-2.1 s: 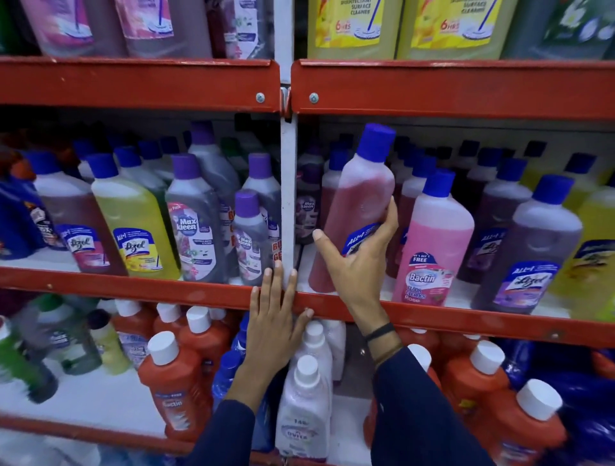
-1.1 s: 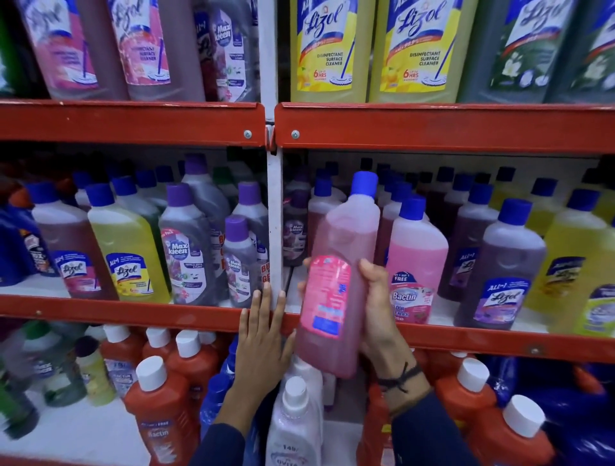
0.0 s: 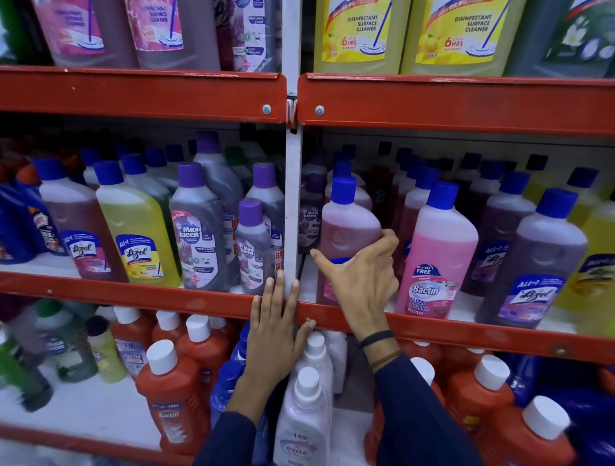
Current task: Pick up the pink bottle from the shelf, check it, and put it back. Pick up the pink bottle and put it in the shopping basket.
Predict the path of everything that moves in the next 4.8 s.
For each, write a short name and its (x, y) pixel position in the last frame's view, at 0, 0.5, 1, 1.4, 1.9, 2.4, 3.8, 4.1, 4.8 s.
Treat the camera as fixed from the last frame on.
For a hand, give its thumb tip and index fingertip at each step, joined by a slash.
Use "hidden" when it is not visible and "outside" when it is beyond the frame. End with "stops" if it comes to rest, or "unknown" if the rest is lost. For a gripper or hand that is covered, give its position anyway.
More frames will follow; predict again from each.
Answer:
bright pink Bactin bottle: (437, 255) (437, 255) (437, 255) (445, 241) (457, 269) (453, 294) outside outside outside
left hand: (311, 319)/(292, 281) (320, 319)/(293, 277) (353, 334)/(322, 293) (354, 334)/(322, 294) (354, 335)/(321, 296) (355, 336)/(322, 294) outside outside outside
right hand: (312, 250)/(378, 232) (317, 258)/(385, 232) (392, 278)/(476, 259) (399, 264)/(480, 234) (440, 286)/(426, 257) (428, 308)/(424, 278) outside outside outside

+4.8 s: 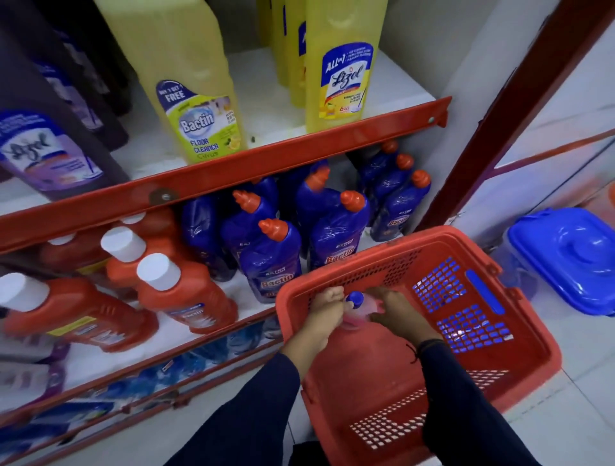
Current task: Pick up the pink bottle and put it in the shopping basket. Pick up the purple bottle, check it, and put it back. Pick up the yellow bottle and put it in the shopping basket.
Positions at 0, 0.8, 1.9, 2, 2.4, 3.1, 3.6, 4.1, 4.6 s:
purple Lizol bottle: (34, 120) (34, 120) hidden hidden outside (6, 89) outside stops
yellow Bactin bottle: (178, 72) (178, 72) (178, 72) (178, 72) (178, 72) (178, 72) (178, 72) (170, 57) (39, 12)
left hand: (351, 304)/(345, 289) outside unknown
right hand: (369, 319)/(367, 291) outside/(33, 86) unknown

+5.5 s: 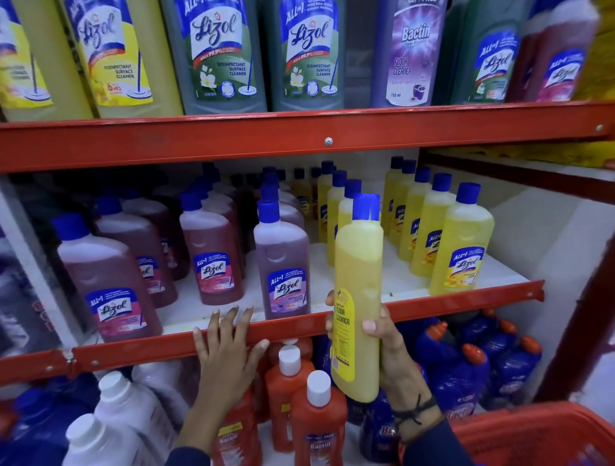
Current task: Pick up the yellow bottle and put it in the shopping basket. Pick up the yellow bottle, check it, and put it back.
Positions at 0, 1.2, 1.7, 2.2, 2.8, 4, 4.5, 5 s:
yellow Bactin bottle: (357, 300) (532, 422) outside outside outside hidden hidden hidden
yellow Lizol bottle: (462, 244) (462, 244) (462, 244) (462, 244) (462, 244) (433, 256) (459, 270) (473, 259)
left hand: (265, 336)/(251, 306) (531, 427)/(517, 388) outside outside (396, 319)/(389, 294) (367, 319)/(356, 294) stops
right hand: (349, 322)/(331, 293) (511, 446)/(508, 363) outside outside (494, 326)/(501, 307) (423, 270)/(473, 243) (457, 282)/(439, 253) (464, 270)/(451, 246)

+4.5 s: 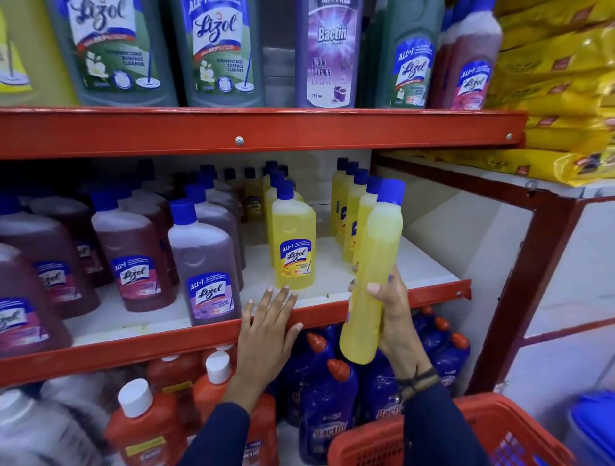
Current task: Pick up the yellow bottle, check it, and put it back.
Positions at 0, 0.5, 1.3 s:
yellow Lizol bottle: (374, 273) (391, 261) (396, 242)
right hand: (366, 285)/(361, 256) (379, 272)/(375, 248) (373, 255)/(406, 234)

